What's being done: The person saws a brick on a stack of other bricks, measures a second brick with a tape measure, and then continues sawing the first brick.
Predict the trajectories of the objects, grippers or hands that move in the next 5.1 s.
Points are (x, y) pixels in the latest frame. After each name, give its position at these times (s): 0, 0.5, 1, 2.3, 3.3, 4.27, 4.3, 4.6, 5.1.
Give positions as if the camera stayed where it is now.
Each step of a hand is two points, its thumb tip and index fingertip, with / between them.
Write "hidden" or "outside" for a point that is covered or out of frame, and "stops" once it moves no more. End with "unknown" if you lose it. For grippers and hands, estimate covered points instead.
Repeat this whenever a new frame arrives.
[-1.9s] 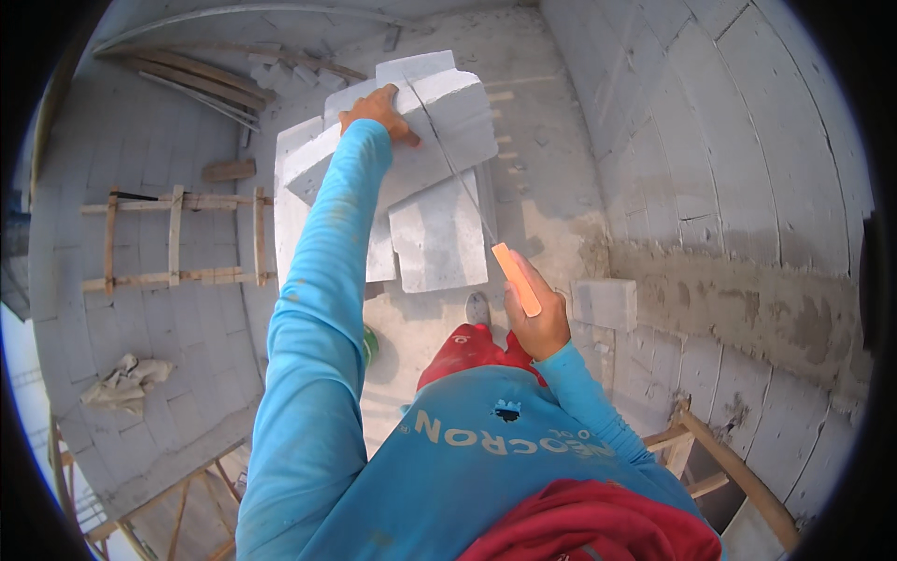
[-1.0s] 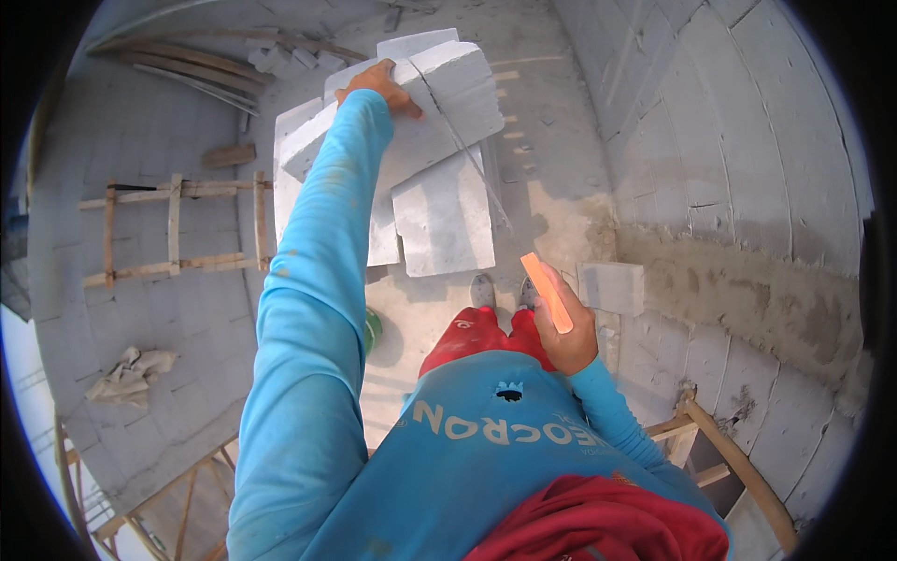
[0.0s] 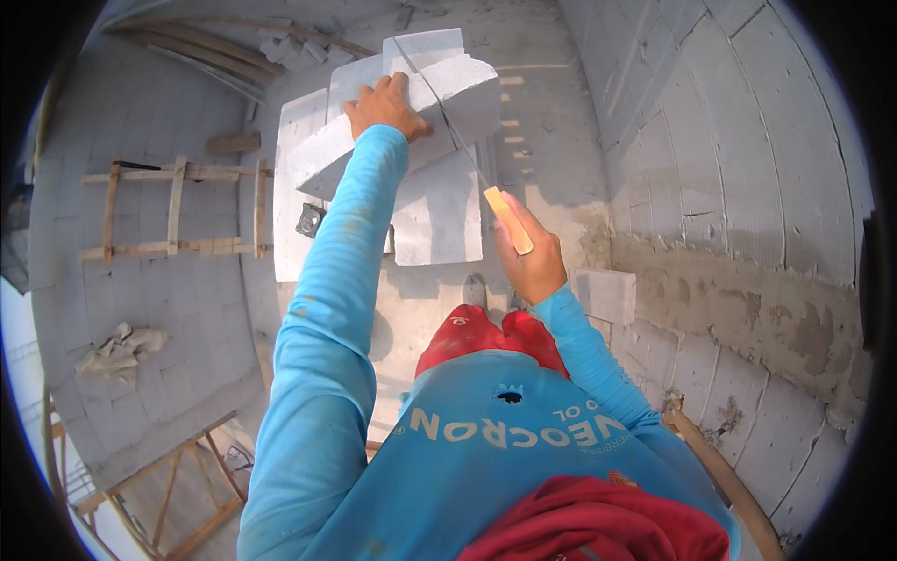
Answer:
hand saw with orange handle: (476, 171) (504, 229) (504, 213) (502, 221) (476, 181) (492, 200) (482, 179) (465, 150) (468, 146)
left hand: (422, 127)/(402, 81) (420, 136)/(402, 92) (419, 122)/(389, 75) (411, 115)/(391, 68) (406, 108)/(388, 61) (416, 125)/(399, 80) (419, 127)/(403, 83) (417, 132)/(397, 89) (422, 129)/(403, 84)
right hand: (501, 228)/(509, 196) (523, 284)/(533, 246) (533, 275)/(540, 242) (525, 275)/(530, 242) (502, 239)/(506, 209) (516, 254)/(518, 228) (505, 232)/(507, 209) (496, 215)/(506, 185) (495, 209)/(497, 169)

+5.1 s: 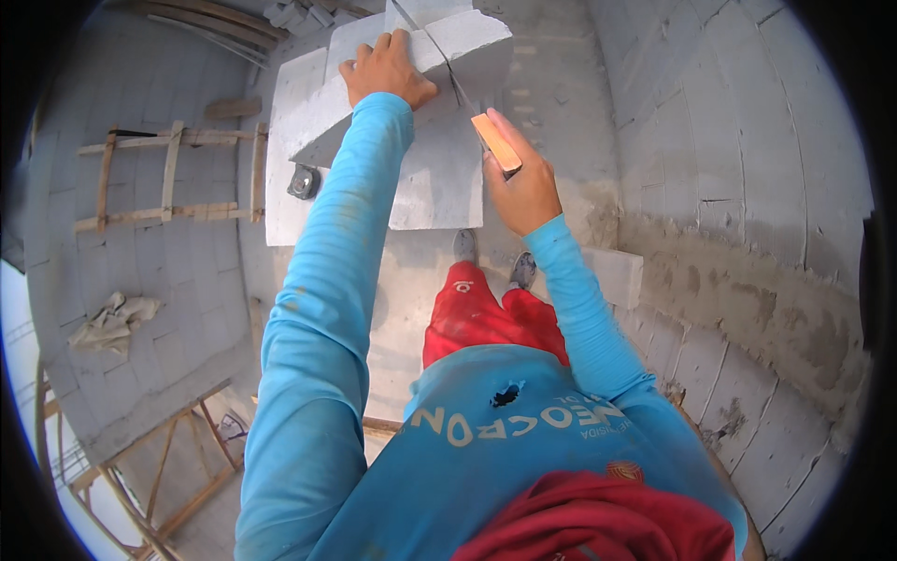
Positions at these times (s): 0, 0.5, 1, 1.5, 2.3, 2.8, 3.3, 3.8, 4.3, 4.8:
hand saw with orange handle: (465, 101) (473, 122) (506, 189) (500, 166) (483, 132) (494, 159) (496, 167) (510, 194) (502, 192) (476, 139)
small white brick offcut: (476, 50) (478, 55) (463, 50) (466, 49) (464, 50) (464, 50) (454, 47) stops
left hand: (418, 87)/(399, 39) (421, 88)/(401, 41) (415, 87)/(389, 36) (408, 79)/(387, 36) (415, 79)/(391, 29) (414, 76)/(390, 25) (407, 70)/(386, 23) (399, 67)/(377, 21) stops
right hand: (495, 171)/(498, 127) (505, 195)/(504, 146) (536, 273)/(558, 233) (528, 244)/(546, 220) (515, 200)/(533, 189) (523, 227)/(537, 216) (525, 238)/(539, 227) (539, 268)/(552, 255) (530, 263)/(546, 254) (503, 211)/(519, 203)

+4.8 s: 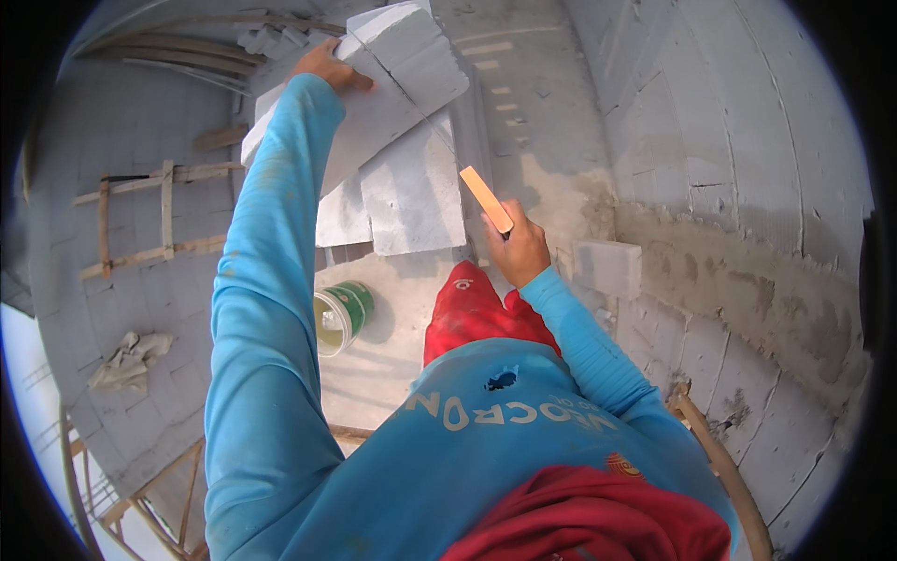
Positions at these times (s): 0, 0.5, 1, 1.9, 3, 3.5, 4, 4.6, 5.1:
hand saw with orange handle: (454, 157) (454, 155) (443, 140) (490, 207) (462, 179) (472, 192) (477, 209) (464, 177) (477, 194)
small white brick offcut: (419, 62) (424, 66) (432, 62) (425, 64) (440, 70) (431, 65) (425, 66) stops
left hand: (366, 87)/(345, 43) (355, 90)/(339, 51) (384, 98)/(352, 51) (379, 102)/(349, 60) (384, 109)/(360, 56) (383, 100)/(357, 49) (376, 95)/(351, 47) (370, 85)/(351, 42) (365, 86)/(348, 44)
right hand: (487, 227)/(503, 217) (482, 214)/(496, 206) (477, 204)/(494, 194) (523, 275)/(538, 267) (490, 242)/(504, 237) (500, 253)/(513, 250) (505, 274)/(518, 270) (490, 239)/(503, 237) (505, 251)/(517, 252)

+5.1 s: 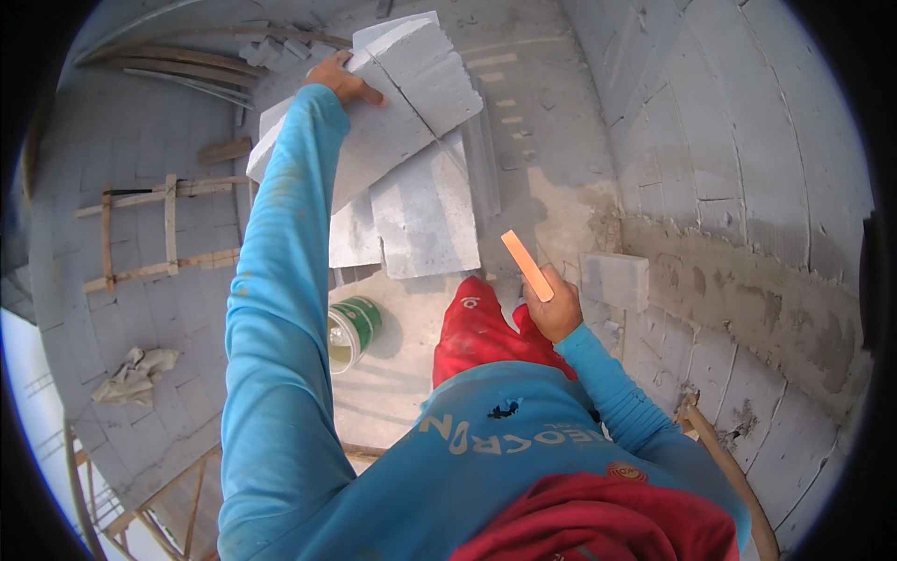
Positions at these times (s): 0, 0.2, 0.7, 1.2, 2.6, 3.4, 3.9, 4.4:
hand saw with orange handle: (491, 215) (465, 169) (464, 169) (499, 225) (505, 232) (464, 163) (465, 170) (457, 163)
long white concrete brick: (346, 140) (351, 139) (353, 142) (347, 167) (340, 158) (349, 150) stops
small white brick offcut: (433, 79) (436, 74) (436, 77) (445, 93) (435, 79) (454, 86) (443, 88) (438, 87)
left hand: (375, 103)/(356, 60) (380, 101)/(360, 58) (380, 108)/(356, 60) (403, 137)/(372, 94) (444, 90)/(390, 52) (451, 83)/(397, 41) (431, 67)/(374, 33) (423, 64)/(371, 30)
right hand: (519, 272)/(530, 273) (492, 232)/(504, 229) (492, 230)/(504, 229) (533, 289)/(546, 287) (537, 292)/(548, 287) (494, 215)/(509, 217) (496, 228)/(510, 224) (490, 228)/(502, 221)

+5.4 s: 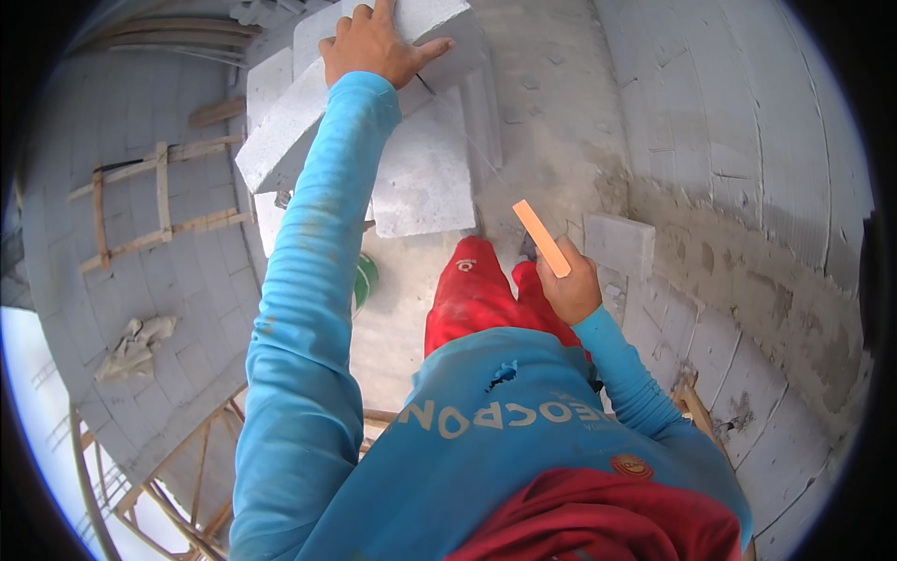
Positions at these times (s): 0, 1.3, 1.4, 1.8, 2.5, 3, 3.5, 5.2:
hand saw with orange handle: (502, 184) (516, 203) (531, 224) (596, 220) outside (406, 13) stops
long white concrete brick: (331, 118) (348, 123) (349, 116) (357, 115) (300, 117) (305, 122) (303, 134) (296, 121)
small white brick offcut: (448, 35) (435, 26) (436, 26) (428, 27) (454, 18) (462, 14) (472, 27) (612, 271)
left hand: (445, 43)/outside (443, 22)/outside (443, 20)/(363, 1) (434, 22)/(359, 1) (485, 45)/(408, 6) (489, 43)/(415, 2) (488, 58)/(432, 3) (286, 85)/(249, 69)
right hand: (533, 247)/(544, 243) (557, 286)/(566, 282) (575, 305)/(583, 305) (612, 304)/(615, 313) outside outside (495, 60)/outside (591, 291)/(639, 285)

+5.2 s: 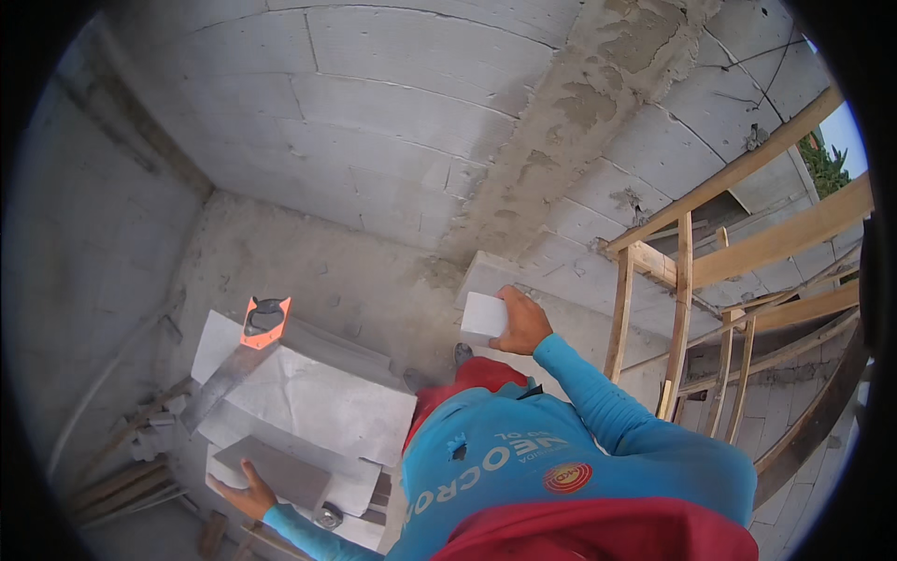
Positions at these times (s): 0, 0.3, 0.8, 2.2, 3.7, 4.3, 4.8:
long white concrete brick: (273, 473) (285, 458) hidden hidden hidden hidden hidden
small white brick offcut: (484, 317) (545, 337) (663, 351) (672, 325) (668, 255) (624, 202) hidden
left hand: (239, 462)/(207, 473) (338, 302)/(309, 273) (526, 304)/(520, 269) (729, 150)/(732, 132) (642, 150)/(635, 139) stops
right hand: (493, 338)/(500, 299) (547, 357)/(571, 327) (657, 368)/(684, 363) (669, 330)/(683, 344) (676, 257)/(683, 265) (644, 217)/(652, 229) (655, 252)/(656, 250)

